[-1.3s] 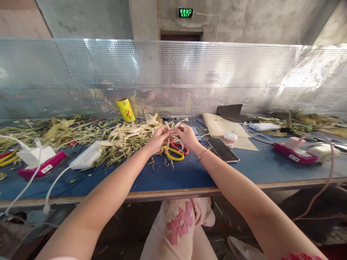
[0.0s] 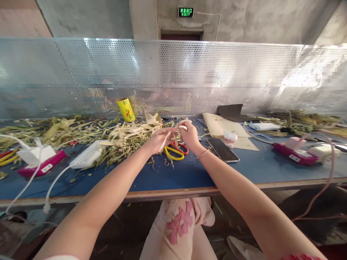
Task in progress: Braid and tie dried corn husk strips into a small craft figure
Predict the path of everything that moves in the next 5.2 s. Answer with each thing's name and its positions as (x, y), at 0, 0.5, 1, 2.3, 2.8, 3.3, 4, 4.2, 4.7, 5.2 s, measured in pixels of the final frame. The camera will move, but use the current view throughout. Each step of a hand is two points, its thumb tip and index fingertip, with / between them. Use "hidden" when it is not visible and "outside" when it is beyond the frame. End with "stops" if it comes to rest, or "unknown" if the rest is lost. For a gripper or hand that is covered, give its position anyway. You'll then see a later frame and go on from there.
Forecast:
left hand: (173, 134)/(174, 131) (173, 134)/(171, 130) (172, 129)/(169, 129) (168, 127)/(169, 130) (164, 124)/(164, 130) (164, 124)/(164, 130) (167, 128)/(161, 133) (166, 126)/(160, 133) (169, 131)/(164, 134) (172, 133)/(170, 134)
right hand: (179, 128)/(178, 129) (176, 124)/(176, 127) (173, 127)/(175, 126) (179, 125)/(182, 128) (179, 130)/(173, 126) (170, 136)/(167, 124) (173, 131)/(171, 127) (174, 130)/(172, 130) (172, 132)/(169, 134) (174, 129)/(173, 130)

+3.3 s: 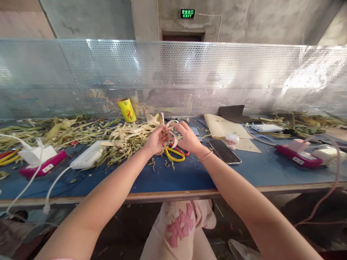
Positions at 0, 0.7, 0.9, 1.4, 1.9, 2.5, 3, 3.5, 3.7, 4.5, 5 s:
left hand: (165, 125)/(165, 131) (168, 129)/(162, 134) (167, 127)/(161, 134) (170, 132)/(165, 135) (174, 134)/(171, 135) (167, 129)/(165, 132) (173, 135)/(169, 137) (169, 128)/(166, 131) (169, 130)/(169, 130) (173, 134)/(173, 132) (172, 129)/(170, 132)
right hand: (171, 137)/(168, 125) (175, 132)/(172, 128) (175, 131)/(173, 131) (173, 133)/(170, 135) (175, 130)/(174, 131) (175, 132)/(174, 134) (172, 135)/(171, 135) (175, 135)/(171, 132) (175, 134)/(169, 132) (173, 131)/(171, 132) (171, 134)/(171, 133)

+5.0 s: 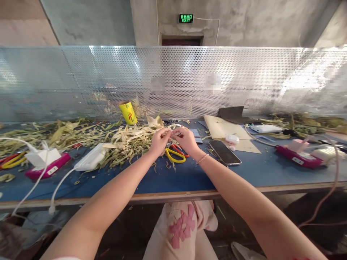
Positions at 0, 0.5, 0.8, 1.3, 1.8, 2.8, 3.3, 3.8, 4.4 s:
left hand: (172, 131)/(171, 133) (174, 131)/(171, 136) (174, 130)/(171, 134) (173, 130)/(168, 134) (172, 130)/(168, 135) (167, 137)/(165, 132) (171, 131)/(166, 132) (173, 131)/(168, 132) (169, 132)/(170, 131)
right hand: (172, 135)/(172, 134) (175, 128)/(172, 130) (175, 130)/(171, 131) (178, 138)/(170, 137) (172, 134)/(174, 136) (174, 130)/(176, 134) (174, 129)/(177, 133) (174, 129)/(176, 133) (173, 133)/(174, 135)

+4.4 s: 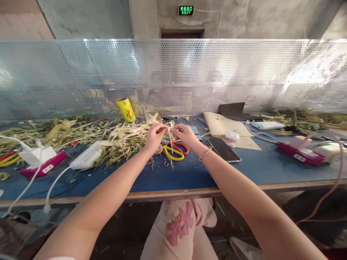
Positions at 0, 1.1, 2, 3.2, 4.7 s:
right hand: (171, 130)/(172, 132) (178, 130)/(177, 124) (178, 122)/(175, 124) (167, 132)/(162, 132) (177, 122)/(173, 123)

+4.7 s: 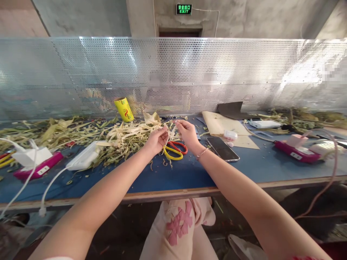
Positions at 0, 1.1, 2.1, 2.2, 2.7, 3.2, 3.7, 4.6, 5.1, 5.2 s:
left hand: (167, 127)/(165, 129) (166, 127)/(165, 133) (165, 127)/(165, 131) (165, 126)/(165, 132) (162, 125)/(162, 131) (159, 125)/(160, 132) (161, 123)/(161, 130) (161, 126)/(160, 130) (159, 123)/(159, 129) (160, 123)/(160, 129)
right hand: (176, 122)/(172, 123) (169, 130)/(175, 135) (167, 131)/(175, 136) (166, 132)/(173, 137) (169, 129)/(175, 136) (167, 131)/(171, 137) (171, 126)/(173, 132) (168, 132)/(171, 138) (167, 131)/(170, 135) (168, 129)/(171, 134)

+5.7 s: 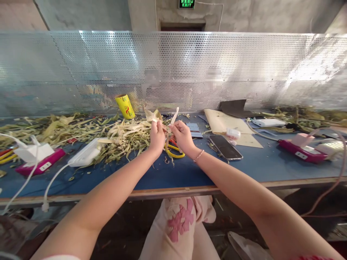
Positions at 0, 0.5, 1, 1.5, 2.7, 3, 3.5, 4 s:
left hand: (160, 120)/(161, 126) (162, 118)/(162, 126) (153, 119)/(156, 126) (155, 119)/(157, 125) (168, 121)/(167, 126) (168, 122)/(167, 125) (170, 122)/(168, 126) (176, 130)/(173, 129)
right hand: (170, 124)/(172, 130) (170, 124)/(175, 131) (170, 125)/(174, 129) (174, 123)/(176, 127) (175, 121)/(177, 125) (174, 121)/(177, 126) (176, 120)/(180, 125) (173, 129)/(174, 125)

